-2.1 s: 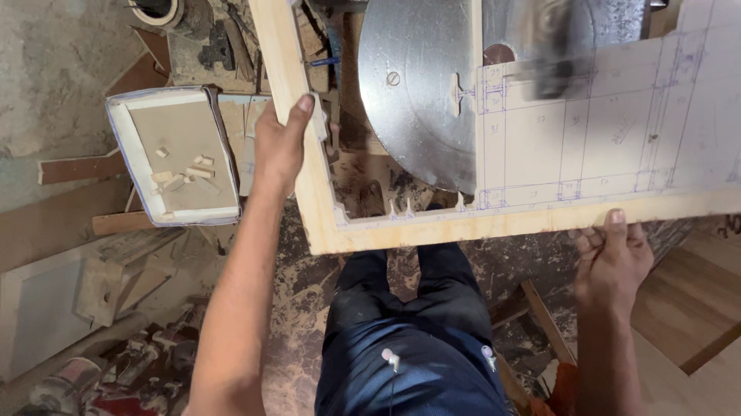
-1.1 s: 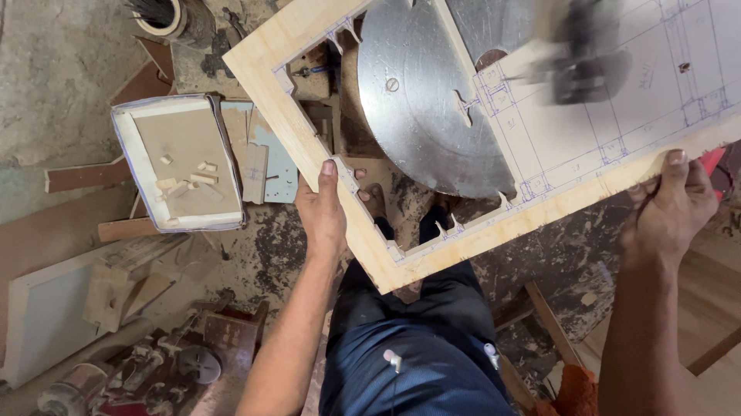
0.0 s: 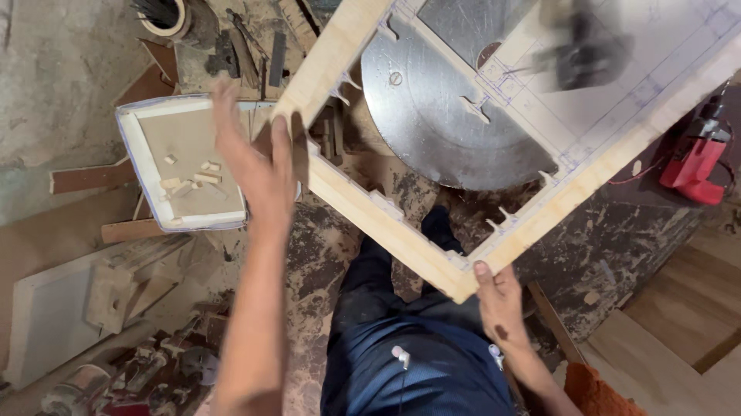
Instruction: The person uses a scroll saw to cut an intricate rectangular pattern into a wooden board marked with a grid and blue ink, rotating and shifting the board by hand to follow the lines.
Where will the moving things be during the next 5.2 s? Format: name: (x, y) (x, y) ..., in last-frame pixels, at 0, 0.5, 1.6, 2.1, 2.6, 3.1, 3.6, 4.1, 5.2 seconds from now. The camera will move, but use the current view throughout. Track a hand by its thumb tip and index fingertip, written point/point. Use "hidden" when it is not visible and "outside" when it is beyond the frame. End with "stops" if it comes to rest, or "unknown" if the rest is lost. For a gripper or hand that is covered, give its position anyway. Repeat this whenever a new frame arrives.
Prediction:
wooden board with blue grid pattern: (550, 29) (521, 16) (513, 9) (500, 11) (473, 7) (441, 22) (442, 31) (432, 43) (407, 72)
left hand: (285, 117)/(230, 87) (334, 174)/(337, 176) (364, 194)/(380, 200) (355, 161)/(339, 143) (350, 65)/(346, 62) (355, 138)/(340, 130) (276, 93)/(281, 82) (285, 129)/(290, 121) (305, 195)/(332, 186)
right hand: (482, 265)/(477, 255) (568, 245)/(601, 218) (615, 211)/(645, 186) (631, 194)/(661, 168) (707, 156)/(737, 145) (563, 240)/(572, 227) (589, 231)/(587, 216) (609, 213)/(661, 195) (649, 152)/(692, 117)

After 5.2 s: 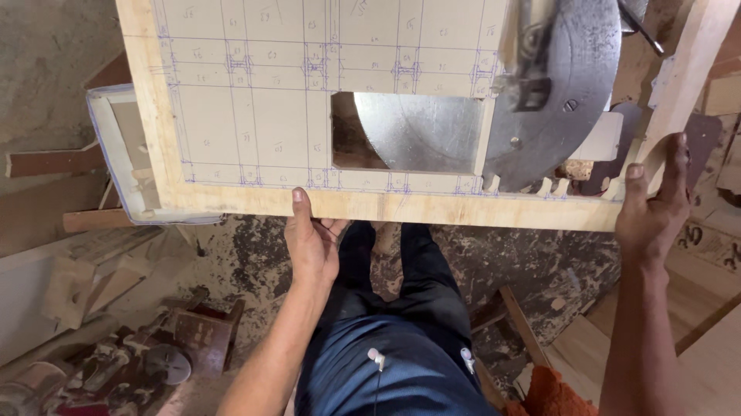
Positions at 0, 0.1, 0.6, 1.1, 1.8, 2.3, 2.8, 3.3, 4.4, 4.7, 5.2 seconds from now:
wooden board with blue grid pattern: (405, 70) (406, 70) (409, 68) (410, 58) (444, 27) (466, 20) (468, 21) (466, 19) outside outside outside
small wooden offcut: hidden hidden hidden hidden hidden hidden hidden (507, 81) (194, 178) hidden hidden
left hand: (293, 194)/(321, 185) (296, 194)/(320, 186) (300, 192)/(328, 185) (456, 164)/(447, 102) (474, 129)/(508, 79) (463, 111)/(510, 80) (466, 114)/(512, 78) (476, 112)/(498, 76) (216, 181)/(187, 172) (296, 177)/(262, 160) (445, 160)/(395, 119)
right hand: (639, 167)/(683, 134) (642, 166)/(680, 136) (645, 163)/(691, 130) (642, 171)/(682, 141) (615, 216)/(658, 190) (557, 246)/(561, 230) (567, 241)/(562, 230) (573, 241)/(564, 234) (535, 247)/(521, 233) (548, 242)/(537, 228) (492, 240)/(487, 220)

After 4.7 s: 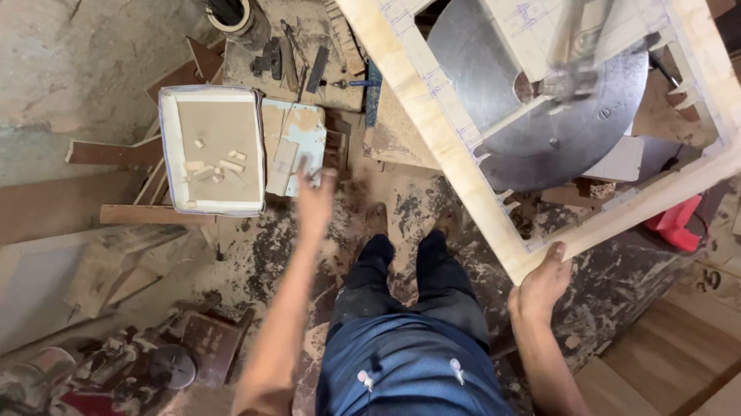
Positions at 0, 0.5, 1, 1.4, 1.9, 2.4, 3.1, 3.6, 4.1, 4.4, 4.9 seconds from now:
wooden board with blue grid pattern: (527, 17) (568, 22) (542, 12) (503, 13) (488, 23) (534, 13) (535, 12) (536, 7) stops
left hand: (331, 174)/(301, 158) (472, 161)/(430, 124) (521, 196)/(511, 152) (491, 163)/(486, 97) (299, 89)/(271, 83) (341, 38)/(321, 43) (339, 25)/(323, 30) stops
right hand: (560, 247)/(549, 236) (507, 244)/(502, 229) (583, 220)/(588, 209) (647, 165)/(644, 156) (662, 133)/(691, 113) (556, 106)/(589, 80) (555, 99)/(589, 73) stops

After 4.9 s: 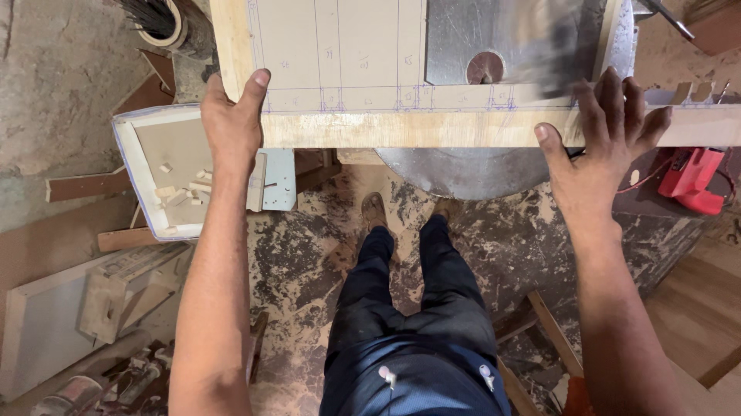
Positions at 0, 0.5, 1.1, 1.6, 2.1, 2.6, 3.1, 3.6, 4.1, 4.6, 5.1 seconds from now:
wooden board with blue grid pattern: (498, 14) (496, 15) (497, 15) (498, 15) (496, 11) (494, 9) (493, 12) (484, 15) (443, 14) (420, 16) (411, 18)
left hand: (262, 72)/(250, 76) (261, 72)/(251, 74) (262, 72)/(252, 75) (264, 70)/(253, 71) (262, 69)/(252, 73) (263, 71)/(253, 75) (263, 73)/(259, 74) (254, 94)/(257, 87) (265, 159)/(259, 149) (275, 178)/(274, 168) (280, 190)/(280, 179)
right hand: (535, 126)/(579, 86) (535, 127)/(580, 86) (537, 127)/(583, 88) (536, 134)/(580, 89) (535, 128)/(580, 88) (539, 126)/(583, 78) (536, 124)/(574, 96) (540, 120)/(579, 76) (550, 104)/(573, 65) (562, 93)/(575, 49) (518, 105)/(600, 61)

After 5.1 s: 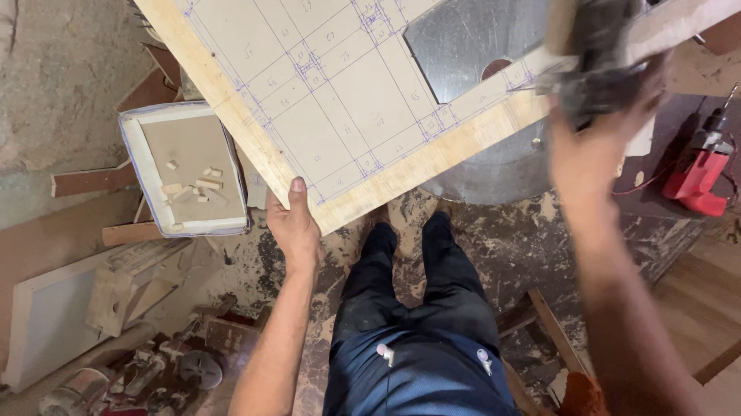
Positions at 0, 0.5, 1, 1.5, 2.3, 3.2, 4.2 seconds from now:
wooden board with blue grid pattern: (440, 9) (432, 18) (414, 25) (396, 72) (393, 61) (390, 56) (389, 56)
left hand: (296, 182)/(295, 170) (218, 125)/(159, 112) (228, 138)/(221, 140) (277, 220)/(273, 217) (272, 212)/(270, 211) (274, 213)/(273, 210) (279, 213)/(279, 210)
right hand: (542, 103)/(630, 60) (506, 127)/(573, 81) (526, 127)/(565, 90) (540, 119)/(550, 108) (533, 130)/(556, 90) (532, 120)/(551, 85) (531, 114)/(549, 79)

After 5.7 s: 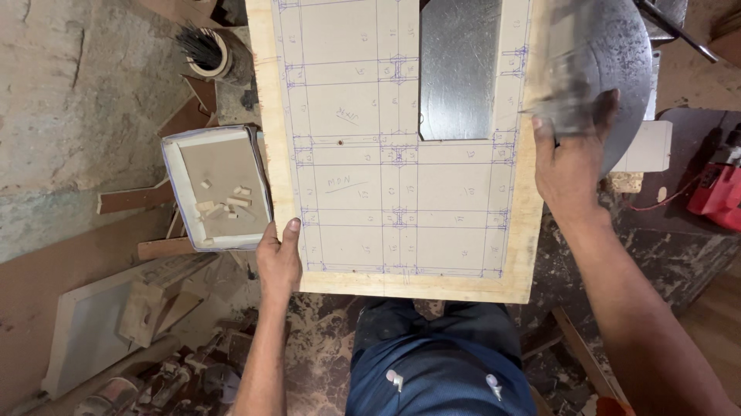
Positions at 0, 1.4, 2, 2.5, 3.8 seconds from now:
wooden board with blue grid pattern: (397, 69) (391, 73) (399, 134) (425, 180) (431, 181)
left hand: (295, 220)/(293, 221) (296, 230)/(302, 235) (316, 271)/(321, 275) (225, 95)/(189, 53) (228, 115)/(194, 77)
right hand: (539, 122)/(562, 89) (535, 112)/(557, 96) (556, 86)/(592, 38) (573, 94)/(579, 74) (592, 286)/(652, 274)

